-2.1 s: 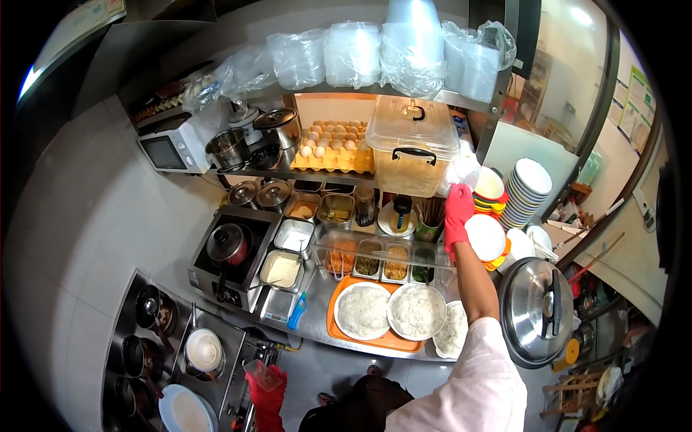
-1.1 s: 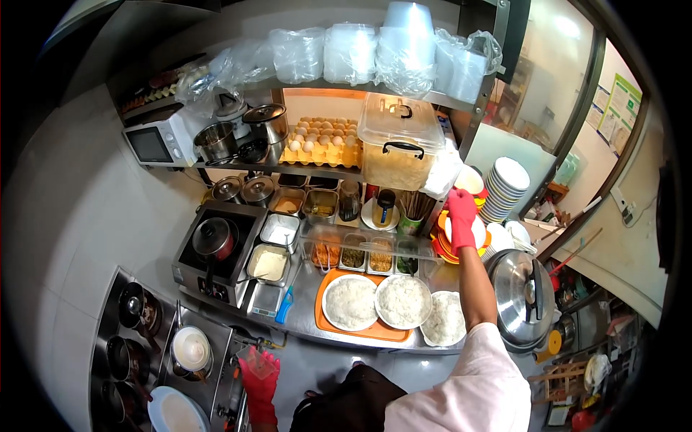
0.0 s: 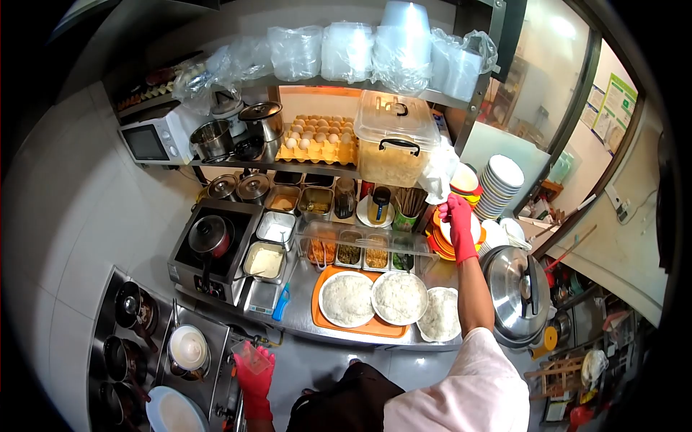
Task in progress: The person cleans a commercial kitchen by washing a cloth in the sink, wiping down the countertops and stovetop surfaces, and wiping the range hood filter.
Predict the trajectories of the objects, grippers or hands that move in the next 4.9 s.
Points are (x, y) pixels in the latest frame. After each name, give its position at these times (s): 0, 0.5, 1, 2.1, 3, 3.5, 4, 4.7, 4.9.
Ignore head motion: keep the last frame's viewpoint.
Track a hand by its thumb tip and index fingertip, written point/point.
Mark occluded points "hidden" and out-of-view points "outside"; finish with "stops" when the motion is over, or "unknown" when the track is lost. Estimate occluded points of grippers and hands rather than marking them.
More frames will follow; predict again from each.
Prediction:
small clear plastic grease cup: (250, 356) (252, 358) (241, 388) outside outside stops
white paper towel: (439, 173) (449, 202) (371, 237) (195, 420) (155, 419) outside outside outside outside
left hand: (233, 356)/(247, 343) (234, 356)/(249, 343) (225, 394)/(238, 377) outside outside outside outside outside outside
right hand: (452, 195)/(446, 199) (447, 216)/(456, 200) (358, 266)/(356, 251) (187, 427)/(184, 422) (143, 419)/(142, 416) outside outside outside outside

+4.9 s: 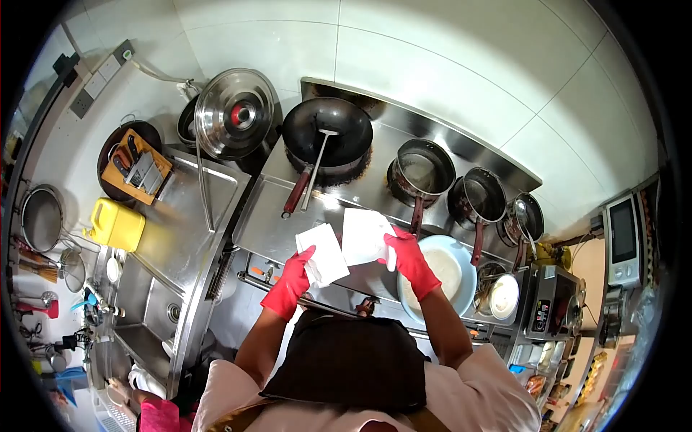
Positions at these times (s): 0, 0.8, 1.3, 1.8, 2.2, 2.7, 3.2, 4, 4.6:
white paper towel: (322, 254) (280, 224) stops
white paper towel: (368, 237) (356, 240) (315, 250) (312, 259) (316, 250) (318, 242) (318, 229) (316, 237) (317, 242)
left hand: (312, 246)/(319, 242) (285, 239)/(273, 231) (297, 231)/(308, 230) (298, 239)/(308, 242) (315, 253)/(315, 230) (314, 238)/(313, 234) (314, 225)/(309, 219) (310, 234)/(309, 231) (314, 239)/(310, 235)
right hand: (387, 235)/(380, 228) (370, 238)/(366, 231) (344, 266)/(339, 257) (313, 270)/(314, 274) (319, 252)/(325, 257) (320, 247)/(323, 241) (323, 227)/(331, 227) (320, 238)/(319, 236) (321, 242)/(322, 238)

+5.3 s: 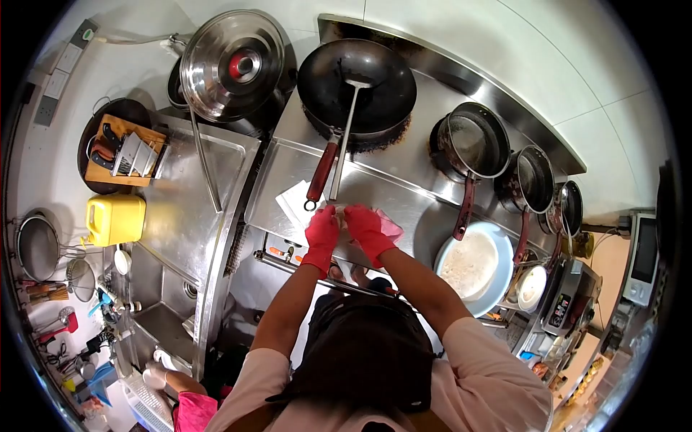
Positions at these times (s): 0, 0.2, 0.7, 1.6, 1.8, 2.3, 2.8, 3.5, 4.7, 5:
white paper towel: hidden hidden hidden (267, 206) (294, 221) (319, 251) (333, 225) (340, 214) (334, 211) (334, 211)
left hand: (334, 216)/(333, 213) (336, 216)/(337, 212) (337, 217)/(337, 210) (262, 217)/(259, 222) (289, 234)/(286, 239) (325, 248)/(323, 255) (335, 231)/(324, 229) (342, 227)/(332, 222) (330, 222)/(329, 219) (333, 230)/(333, 222)
right hand: (347, 216)/(347, 214) (346, 218)/(347, 212) (344, 220)/(344, 210) (332, 229)/(332, 220) (312, 236)/(326, 214) (328, 266)/(329, 258) (341, 235)/(349, 237) (345, 222)/(346, 217) (339, 221)/(339, 215) (340, 230)/(336, 221)

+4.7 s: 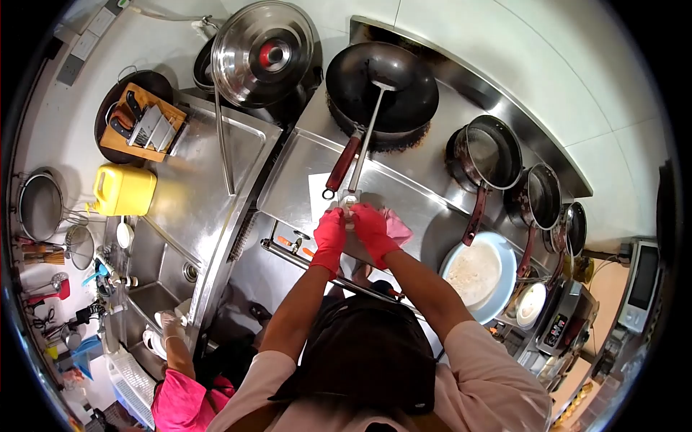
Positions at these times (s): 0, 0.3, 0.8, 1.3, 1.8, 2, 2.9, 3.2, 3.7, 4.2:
small clear plastic grease cup: (348, 207) (348, 207) (348, 208) (352, 208) (351, 212) (351, 215) (359, 211) (361, 212) (363, 204) (367, 208)
white paper towel: (348, 206) (348, 206) (349, 206) (352, 207) (351, 213) (351, 216) (359, 210) (359, 214) (362, 204) (366, 208)
left hand: (343, 216)/(342, 213) (345, 224)/(346, 216) (348, 221)/(344, 216) (348, 212)/(340, 221) (350, 219)/(344, 213) (349, 209)/(343, 218) (364, 227)/(357, 209) (357, 226)/(350, 212) (355, 225)/(348, 215) (364, 224)/(350, 194)
right hand: (351, 217)/(352, 211) (352, 225)/(349, 216) (357, 223)/(355, 214) (356, 218)/(357, 208) (356, 201)/(362, 202) (351, 200)/(362, 196) (366, 218)/(366, 198) (367, 219)/(363, 204) (361, 228)/(353, 213) (379, 227)/(374, 216)

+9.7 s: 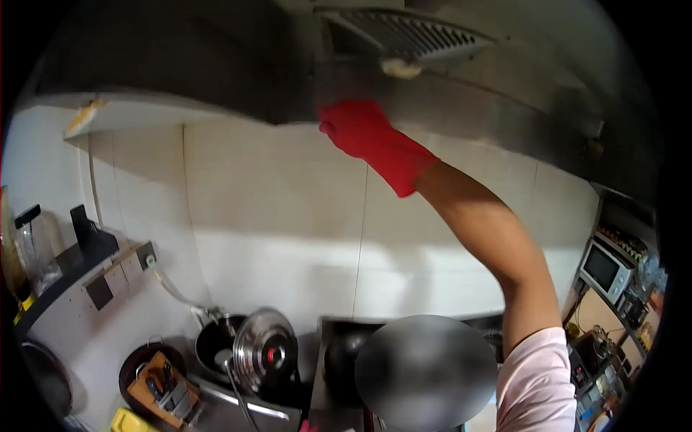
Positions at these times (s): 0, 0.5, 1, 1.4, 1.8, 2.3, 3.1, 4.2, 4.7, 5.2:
white paper towel: hidden outside outside outside (326, 419) (341, 419) (351, 431) (318, 421) outside outside

